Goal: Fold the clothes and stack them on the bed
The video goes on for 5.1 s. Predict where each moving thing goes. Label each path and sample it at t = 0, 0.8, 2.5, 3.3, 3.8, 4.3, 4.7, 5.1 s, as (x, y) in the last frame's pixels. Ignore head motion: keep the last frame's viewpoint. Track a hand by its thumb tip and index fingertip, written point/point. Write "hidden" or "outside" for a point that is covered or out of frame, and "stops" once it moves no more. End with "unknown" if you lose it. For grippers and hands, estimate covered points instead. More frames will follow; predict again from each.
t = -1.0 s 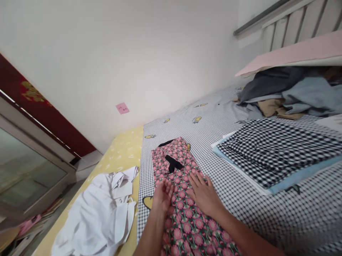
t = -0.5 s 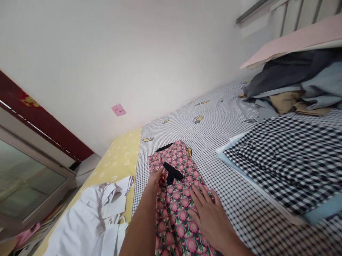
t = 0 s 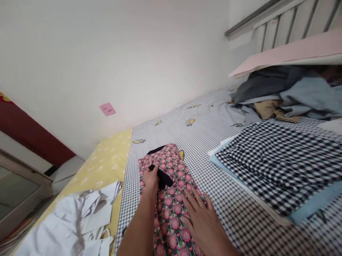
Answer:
pink floral shirt with black trim: (170, 194) (175, 211) (182, 248) outside outside outside outside outside
left hand: (159, 164)/(156, 169) (182, 187)/(181, 176) outside outside unknown
right hand: (180, 216)/(180, 196) (184, 216)/(180, 198) outside outside outside outside outside outside/(227, 255)

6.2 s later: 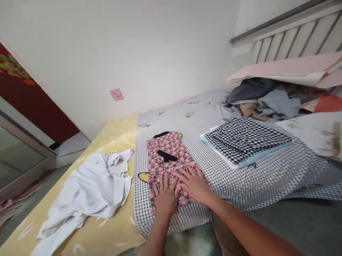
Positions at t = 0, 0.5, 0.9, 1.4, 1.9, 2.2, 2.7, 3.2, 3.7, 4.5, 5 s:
right hand: (180, 183)/(174, 173) (196, 159)/(193, 155) (194, 163)/(194, 163) (180, 177)/(177, 169) (180, 177)/(177, 169) (181, 177)/(178, 168) (181, 177)/(178, 166) (181, 180)/(175, 172) (180, 179)/(175, 172) (181, 178)/(176, 171) (184, 172)/(180, 168)

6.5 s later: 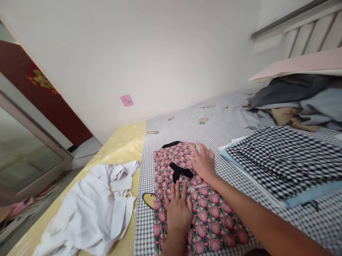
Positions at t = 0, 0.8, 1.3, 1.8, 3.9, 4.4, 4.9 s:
pink floral shirt with black trim: (187, 189) (184, 188) (184, 188) (184, 188) (187, 222) (181, 193) (181, 195)
left hand: (188, 196)/(186, 183) (188, 196)/(185, 183) (144, 211)/(151, 198) (155, 254)/(160, 227) (154, 240)/(161, 238) (153, 176)/(163, 182) (153, 195)/(150, 188)
right hand: (191, 157)/(189, 147) (196, 207)/(189, 194) (196, 205)/(190, 192) (239, 231)/(221, 202) (223, 202)/(222, 202) (195, 166)/(195, 167) (217, 175)/(212, 174)

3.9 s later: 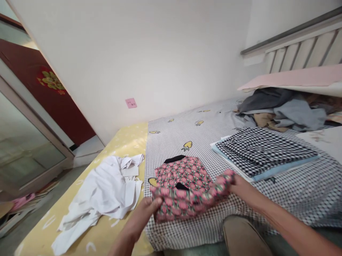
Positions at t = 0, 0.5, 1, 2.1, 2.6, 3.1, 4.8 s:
pink floral shirt with black trim: (184, 191) (180, 177) stops
left hand: (161, 198)/(165, 202) (158, 163)/(166, 169) (158, 176)/(154, 174) (163, 173)/(162, 162) (177, 185)/(173, 175) stops
right hand: (210, 175)/(210, 177) (191, 156)/(191, 158) (208, 161)/(204, 162) (197, 163)/(190, 156) (184, 183)/(181, 172) (186, 183)/(181, 171) unknown

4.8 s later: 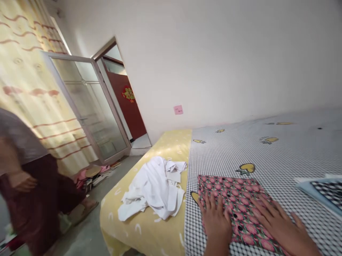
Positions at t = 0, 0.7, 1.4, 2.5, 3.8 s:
pink floral shirt with black trim: (238, 208) (238, 208) (238, 208) (238, 208) (229, 179)
left hand: (228, 209)/(220, 195) (211, 186)/(207, 178) (205, 195)/(200, 186) (197, 210)/(191, 197) (196, 211)/(191, 200)

